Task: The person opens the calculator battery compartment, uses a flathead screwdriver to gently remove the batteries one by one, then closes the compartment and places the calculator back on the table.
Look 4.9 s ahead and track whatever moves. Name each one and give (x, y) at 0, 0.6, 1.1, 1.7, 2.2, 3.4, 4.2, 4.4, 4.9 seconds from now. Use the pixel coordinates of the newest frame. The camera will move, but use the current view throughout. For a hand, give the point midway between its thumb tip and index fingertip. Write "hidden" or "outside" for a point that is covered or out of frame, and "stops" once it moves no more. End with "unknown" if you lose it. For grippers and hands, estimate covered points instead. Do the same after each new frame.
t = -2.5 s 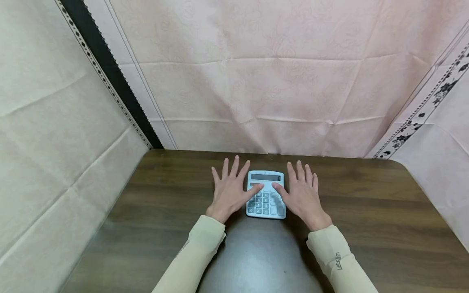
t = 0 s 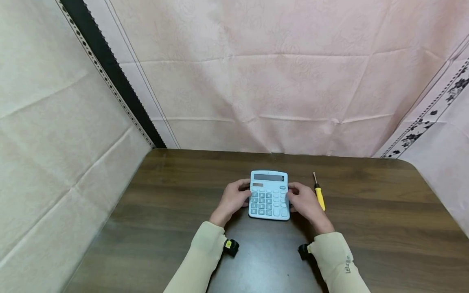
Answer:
light blue calculator: (269, 195) (269, 195) (269, 192) (271, 190) (271, 187) (272, 182) (272, 182) (272, 181) (272, 190)
left hand: (250, 186) (249, 186) (250, 185) (252, 182) (251, 179) (249, 171) (249, 172) (250, 172) (254, 179)
right hand: (285, 189) (285, 189) (285, 187) (289, 183) (289, 181) (290, 175) (292, 174) (291, 172) (285, 179)

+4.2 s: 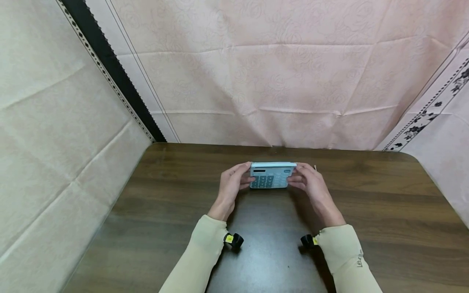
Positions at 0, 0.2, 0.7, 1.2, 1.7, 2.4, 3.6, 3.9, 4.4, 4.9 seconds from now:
light blue calculator: (272, 175) (273, 174) (272, 183) (271, 182) (270, 184) (271, 187) stops
left hand: (250, 165) (250, 165) (254, 172) (254, 173) (254, 176) (256, 180) (258, 182) (259, 182) (262, 188) (262, 188)
right hand: (293, 167) (292, 165) (286, 172) (286, 175) (283, 179) (283, 184) (283, 185) (285, 182) (274, 189) (270, 192)

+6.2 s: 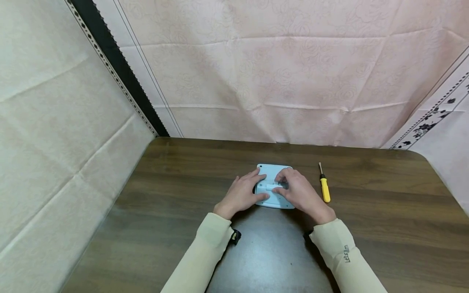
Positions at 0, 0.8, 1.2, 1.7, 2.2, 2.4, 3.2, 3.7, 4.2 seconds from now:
light blue battery cover: (274, 187) (277, 184) (288, 183) (300, 183) (306, 189) (307, 191) stops
right hand: (274, 187) (278, 182) (287, 178) (300, 179) (305, 184) (305, 186) (306, 189) (308, 181) (325, 185)

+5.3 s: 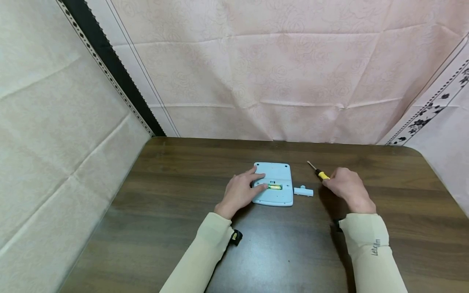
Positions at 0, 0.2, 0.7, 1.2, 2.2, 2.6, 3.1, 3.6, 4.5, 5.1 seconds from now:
yellow-handled screwdriver: (321, 174) (322, 172) (326, 164) (324, 161) (323, 165) (318, 163) (305, 164) (292, 169) stops
right hand: (329, 187) (330, 181) (332, 165) (329, 156) (322, 151) (320, 150) (308, 150) (294, 157) stops

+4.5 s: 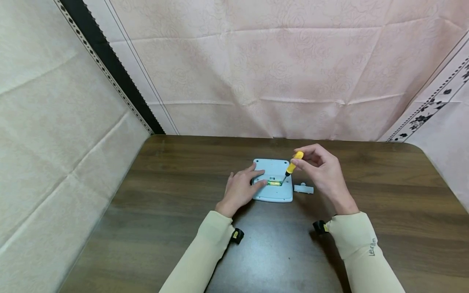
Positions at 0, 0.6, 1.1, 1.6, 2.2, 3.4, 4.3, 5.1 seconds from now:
right hand: (293, 157) (293, 156) (297, 156) (298, 156) (308, 156) (289, 159) (294, 154) (306, 151)

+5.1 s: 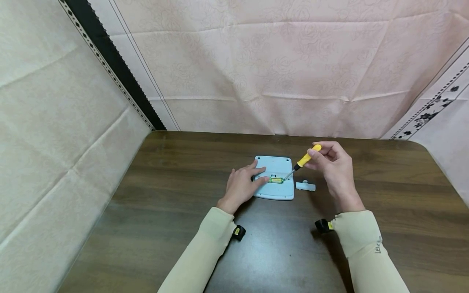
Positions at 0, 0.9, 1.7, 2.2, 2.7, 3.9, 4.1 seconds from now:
yellow-handled screwdriver: (302, 162) (303, 162) (323, 152) (331, 153) (333, 156) (331, 167) (331, 167)
right hand: (309, 149) (310, 148) (332, 144) (340, 146) (342, 152) (334, 168) (332, 170)

